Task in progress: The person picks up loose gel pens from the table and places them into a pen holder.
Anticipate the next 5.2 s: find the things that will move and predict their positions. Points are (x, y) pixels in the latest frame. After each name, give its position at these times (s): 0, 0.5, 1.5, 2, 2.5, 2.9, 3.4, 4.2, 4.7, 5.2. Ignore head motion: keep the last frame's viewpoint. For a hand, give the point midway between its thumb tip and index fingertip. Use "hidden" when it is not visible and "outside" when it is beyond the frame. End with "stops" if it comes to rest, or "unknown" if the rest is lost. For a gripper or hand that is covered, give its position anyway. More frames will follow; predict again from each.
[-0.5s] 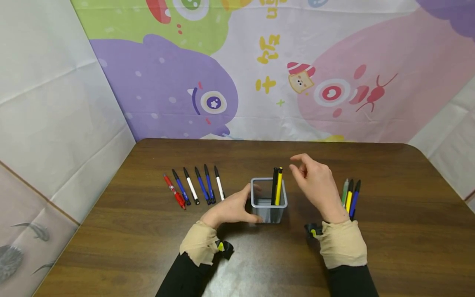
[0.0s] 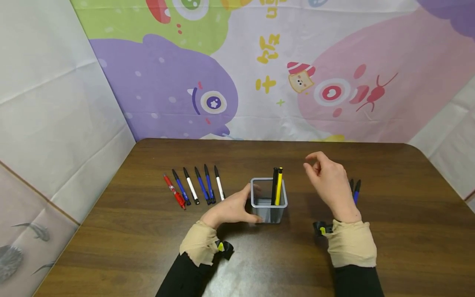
green gel pen: (342, 203) (342, 203) (342, 203) (342, 203) (342, 203) (343, 198) (342, 197) (340, 195) stops
right hand: (300, 161) (312, 164) (332, 173) (335, 183) (335, 200) (335, 206) stops

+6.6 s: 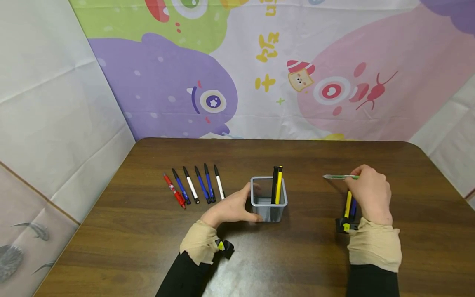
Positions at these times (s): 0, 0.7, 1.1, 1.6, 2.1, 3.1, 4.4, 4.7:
green gel pen: (343, 177) (344, 174) (342, 177) (340, 175) (337, 172) (322, 166) (292, 172) (282, 178)
right hand: (344, 177) (344, 170) (342, 168) (342, 163) (344, 152) (330, 144) (294, 152) (284, 157)

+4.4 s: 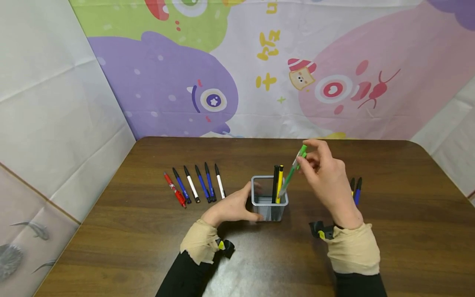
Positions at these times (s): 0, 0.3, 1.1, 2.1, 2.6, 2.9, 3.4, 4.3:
green gel pen: (292, 172) (283, 178) (275, 184) (271, 190) stops
right hand: (295, 151) (285, 157) (270, 164) (265, 172) (265, 172) (265, 171) (266, 170) (267, 168)

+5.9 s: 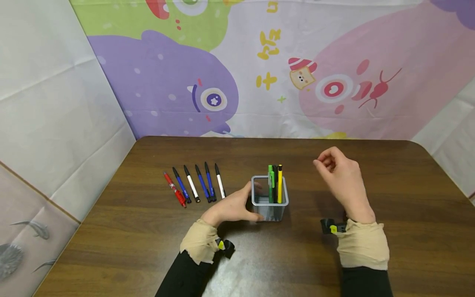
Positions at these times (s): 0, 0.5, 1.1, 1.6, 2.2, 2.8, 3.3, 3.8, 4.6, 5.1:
yellow pen with black grip: (350, 201) (350, 201) (350, 201) (350, 201) (350, 201) (350, 201) (349, 200) (346, 199) (344, 197) (340, 194)
right hand: (312, 160) (321, 165) (327, 177) (333, 185) (341, 196) (349, 193) (344, 201) (344, 198) (338, 197) (332, 194)

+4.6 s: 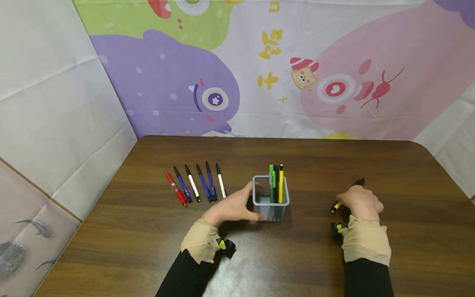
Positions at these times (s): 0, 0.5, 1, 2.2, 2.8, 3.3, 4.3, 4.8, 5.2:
yellow pen with black grip: (346, 197) (342, 194) (341, 188) (346, 173) (353, 165) (351, 163) (342, 155) (328, 153) (314, 157)
right hand: (339, 197) (334, 195) (336, 190) (345, 172) (350, 158) (353, 151) (342, 146) (331, 143) (320, 138)

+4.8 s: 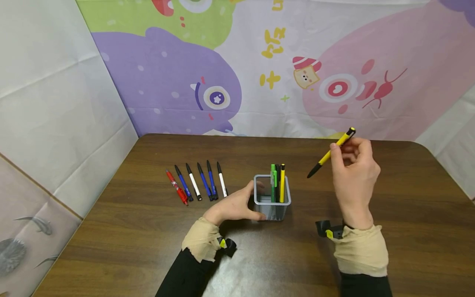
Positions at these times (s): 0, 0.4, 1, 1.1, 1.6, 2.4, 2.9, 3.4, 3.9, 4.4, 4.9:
yellow pen with black grip: (331, 153) (317, 157) (295, 163) (290, 166) (278, 176) (268, 190) stops
right hand: (333, 143) (322, 138) (296, 145) (290, 147) (273, 158) (265, 169) (266, 169) (265, 170) (266, 168) (267, 167) (288, 158)

